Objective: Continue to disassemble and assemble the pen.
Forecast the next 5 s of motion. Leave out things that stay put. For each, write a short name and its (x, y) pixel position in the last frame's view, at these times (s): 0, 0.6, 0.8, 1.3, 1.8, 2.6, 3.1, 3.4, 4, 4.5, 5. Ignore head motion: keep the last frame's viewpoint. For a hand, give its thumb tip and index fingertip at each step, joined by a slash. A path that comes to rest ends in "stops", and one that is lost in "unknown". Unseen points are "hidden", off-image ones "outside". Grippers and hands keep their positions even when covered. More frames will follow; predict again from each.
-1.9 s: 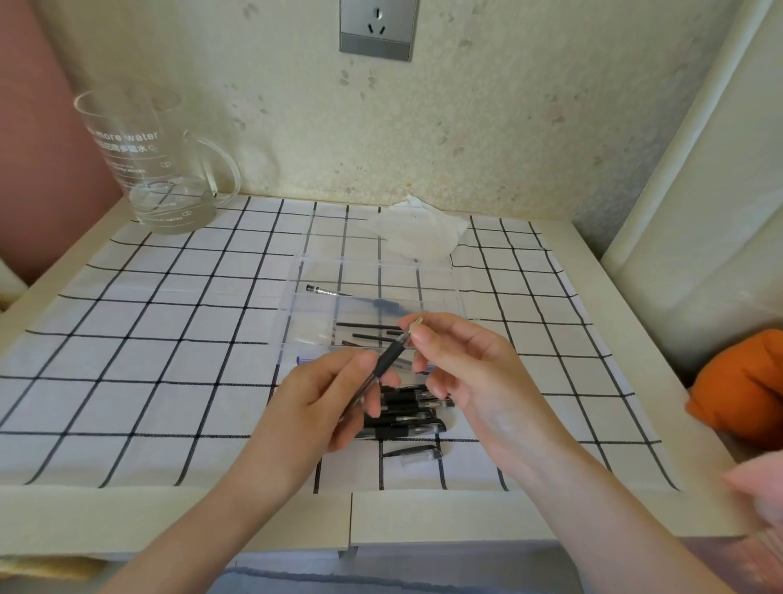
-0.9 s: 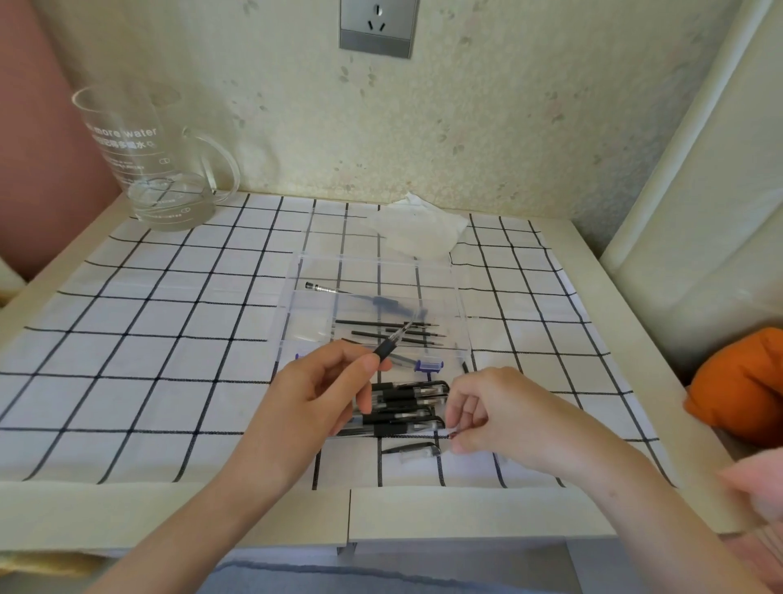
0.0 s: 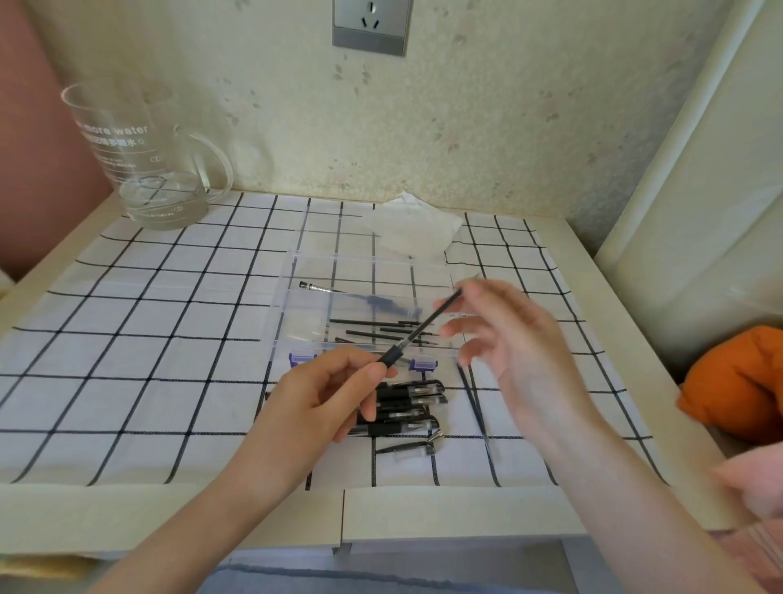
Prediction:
clear gel pen with black grip: (387, 359) (389, 373) (390, 373) (387, 371) (384, 369) (375, 359) (365, 346) stops
black ink refill: (431, 318) (465, 401) stops
black ink refill: (383, 337) (383, 337) (383, 337) (383, 337) (368, 334) (380, 335) (444, 280) (442, 283) (440, 287) (393, 314) (368, 330)
left hand: (383, 366)/(400, 376) (385, 379)/(401, 387) (387, 378)/(402, 389) (382, 378)/(395, 388) (377, 374)/(391, 384) (369, 366)/(388, 374) (363, 357)/(375, 364) stops
right hand: (464, 288)/(451, 291) (473, 341)/(471, 353) (484, 309)/(472, 318) (387, 342)/(381, 332) (382, 349)/(383, 345) (396, 341)/(394, 332) (495, 245)/(476, 257) (491, 248)/(473, 258) (488, 251)/(473, 262) (418, 312)/(398, 321) (433, 435)/(430, 437)

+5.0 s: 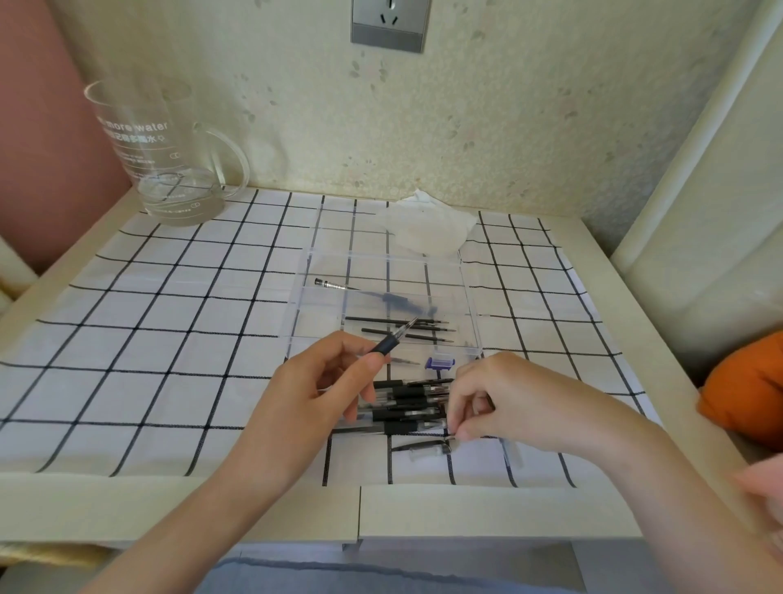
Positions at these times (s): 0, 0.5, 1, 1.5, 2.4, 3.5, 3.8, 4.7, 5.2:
clear gel pen with black grip: (383, 348) (385, 351) (390, 356) (391, 361) (384, 368) (393, 352) (394, 350) (397, 354) (376, 336)
silver pen nose cone: (450, 437) (453, 397) (457, 307) (422, 342) (415, 345) (422, 325) hidden hidden (402, 310)
left hand: (379, 354)/(389, 362) (382, 359)/(391, 364) (386, 364)/(396, 365) (393, 373)/(399, 370) (400, 380)/(388, 349) (385, 360)/(399, 369) (389, 365)/(397, 368) (391, 363)/(406, 372) (370, 350)/(378, 346)
right hand: (449, 434)/(446, 436) (452, 404)/(456, 405) (449, 324)/(446, 307) (413, 354)/(411, 342) (409, 341)/(414, 344) (418, 335)/(400, 325) (414, 321)/(405, 333) (415, 320)/(399, 328) (421, 460)/(420, 442)

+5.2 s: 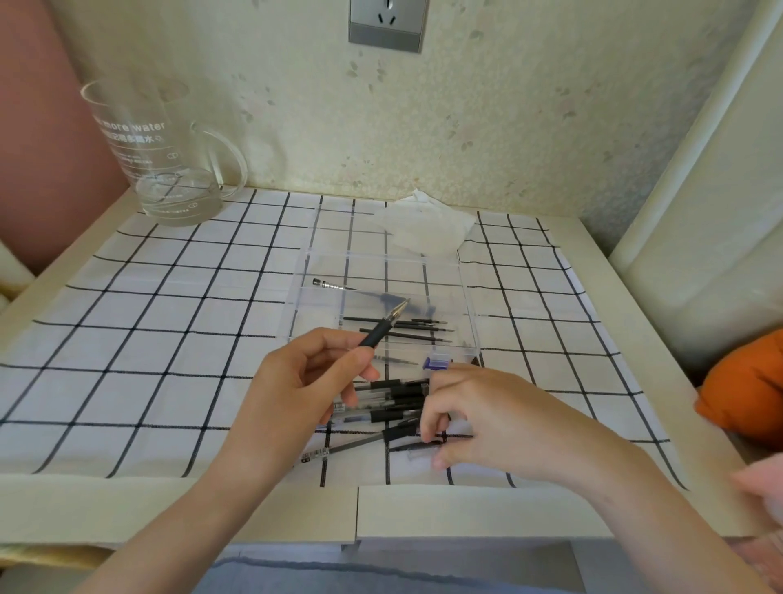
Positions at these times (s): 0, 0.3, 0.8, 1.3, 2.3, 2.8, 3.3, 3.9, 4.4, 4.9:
clear gel pen with black grip: (373, 337) (375, 336) (385, 351) (390, 365) (422, 278) (387, 279) (375, 279) stops
silver pen nose cone: (399, 310) (400, 311) (415, 328) hidden hidden hidden hidden hidden hidden hidden
clear pen cap with black clip: (420, 448) (425, 418) (452, 321) (426, 346) (480, 268) (432, 272) (420, 283) stops
clear gel pen with black grip: (379, 436) (379, 436) (379, 436) (379, 436) (379, 436) (378, 432) (375, 396) (368, 367) (353, 373) (355, 371)
clear pen cap with black clip: (432, 421) (432, 421) (432, 421) (432, 421) (432, 421) (430, 423) (425, 375) (395, 351) (388, 353) (390, 342)
left hand: (368, 350)/(375, 346) (370, 352)/(375, 345) (379, 369)/(382, 357) (389, 384)/(392, 373) (353, 345)/(355, 328) (395, 458)/(398, 433) (387, 408)/(395, 386) (386, 375)/(401, 377) (390, 364)/(403, 376) (384, 365)/(400, 388)
right hand: (419, 460)/(418, 442) (421, 421)/(420, 417) (472, 303)/(453, 307) (437, 333)/(422, 334) (500, 257)/(481, 253) (448, 275)/(436, 255) (435, 281)/(411, 277) (386, 360)/(372, 356) (389, 355)/(379, 351) (390, 345)/(379, 346)

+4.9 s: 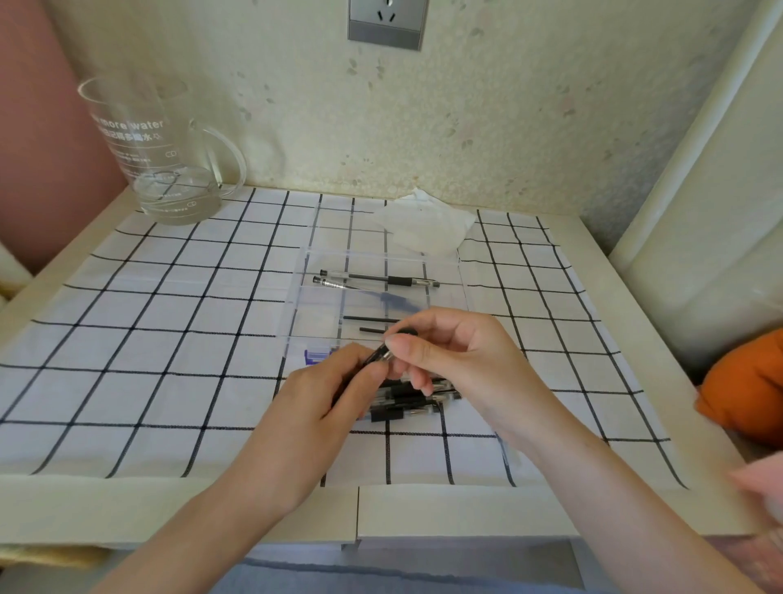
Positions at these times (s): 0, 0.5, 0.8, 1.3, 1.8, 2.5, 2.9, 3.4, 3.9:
clear gel pen with black grip: (356, 371) (356, 374) (353, 349) (367, 358) (383, 374) (390, 357) stops
clear pen cap with black clip: (391, 342) (395, 345) (415, 354) (420, 426) stops
silver pen nose cone: hidden hidden (367, 331) (389, 328) (403, 339) (414, 328) (418, 324) stops
left hand: (385, 365)/(401, 388) (394, 367)/(411, 371) (356, 350)/(373, 343) (387, 366)/(376, 347) (410, 397)/(384, 367) (395, 374)/(385, 359) (388, 364)/(389, 351) (389, 358)/(397, 361) (396, 366)/(388, 352)
right hand: (391, 344)/(380, 345) (394, 344)/(383, 345) (429, 360)/(427, 354) (402, 393)/(410, 392) (402, 342)/(392, 337) (417, 330)/(400, 327) (420, 329)/(404, 324) stops

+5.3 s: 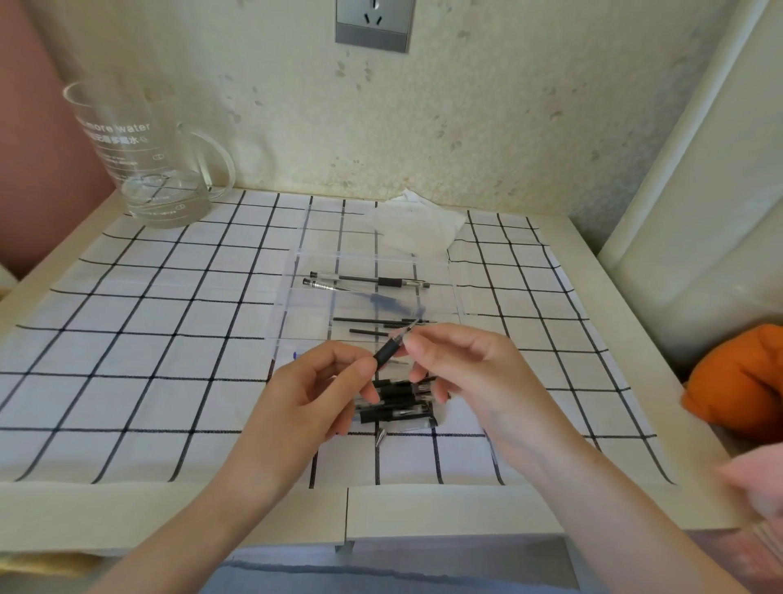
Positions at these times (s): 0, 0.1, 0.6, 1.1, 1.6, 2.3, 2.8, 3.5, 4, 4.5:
clear gel pen with black grip: (383, 355) (385, 355) (383, 362) (376, 356) (346, 324) (344, 327) (343, 326) (357, 334) stops
black ink refill: (411, 326) (412, 327) (512, 316) (484, 399) stops
black ink refill: (369, 321) (369, 321) (369, 321) (369, 321) (369, 321) (371, 321) (396, 285) (451, 269) (444, 277) (367, 313)
left hand: (374, 363)/(381, 375) (374, 363)/(384, 375) (371, 367)/(381, 379) (363, 361)/(374, 371) (332, 330)/(350, 347) (328, 334)/(341, 358) (329, 332)/(343, 356) (348, 350)/(354, 346) (352, 355)/(356, 348) (347, 349)/(353, 352)
right hand: (408, 344)/(392, 340) (409, 341)/(393, 338) (525, 262)/(520, 272) (485, 333)/(485, 350) (359, 354)/(360, 323) (374, 345)/(373, 338) (432, 286)/(426, 271) (502, 238)/(484, 248) (491, 242)/(475, 250) (384, 406)/(371, 397)

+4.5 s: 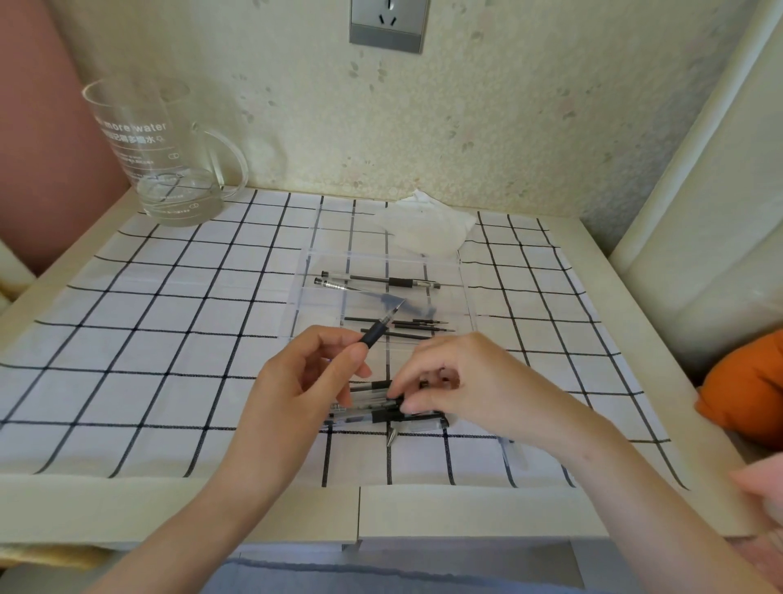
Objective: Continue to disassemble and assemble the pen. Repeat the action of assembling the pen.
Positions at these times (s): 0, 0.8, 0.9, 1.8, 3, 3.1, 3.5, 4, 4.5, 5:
clear gel pen with black grip: (372, 336) (369, 333) (367, 332) (383, 347) (382, 354) (379, 358) (374, 363) (374, 382) (374, 386) (380, 385)
silver pen nose cone: (393, 437) (385, 437) (378, 405) (421, 310) (403, 329) (401, 329) (406, 323) (409, 321) (410, 313) (412, 327)
black ink refill: (393, 314) (388, 310) (385, 309) (409, 323) hidden hidden hidden hidden hidden hidden
left hand: (361, 349)/(367, 352) (361, 348)/(366, 347) (360, 346)/(365, 345) (374, 362)/(380, 355) (387, 373)/(389, 354) (386, 373)/(384, 352) (386, 378)/(380, 342) (375, 344)/(395, 340) (384, 374)/(398, 365) (391, 384)/(399, 372)
right hand: (397, 406)/(384, 397) (371, 433)/(377, 432) (370, 407)/(376, 408) (429, 307)/(416, 301) (403, 329)/(396, 325) (403, 329)/(398, 329) (404, 326)/(404, 328) (399, 323)/(403, 329) (407, 324)/(388, 321) (401, 320)/(394, 327)

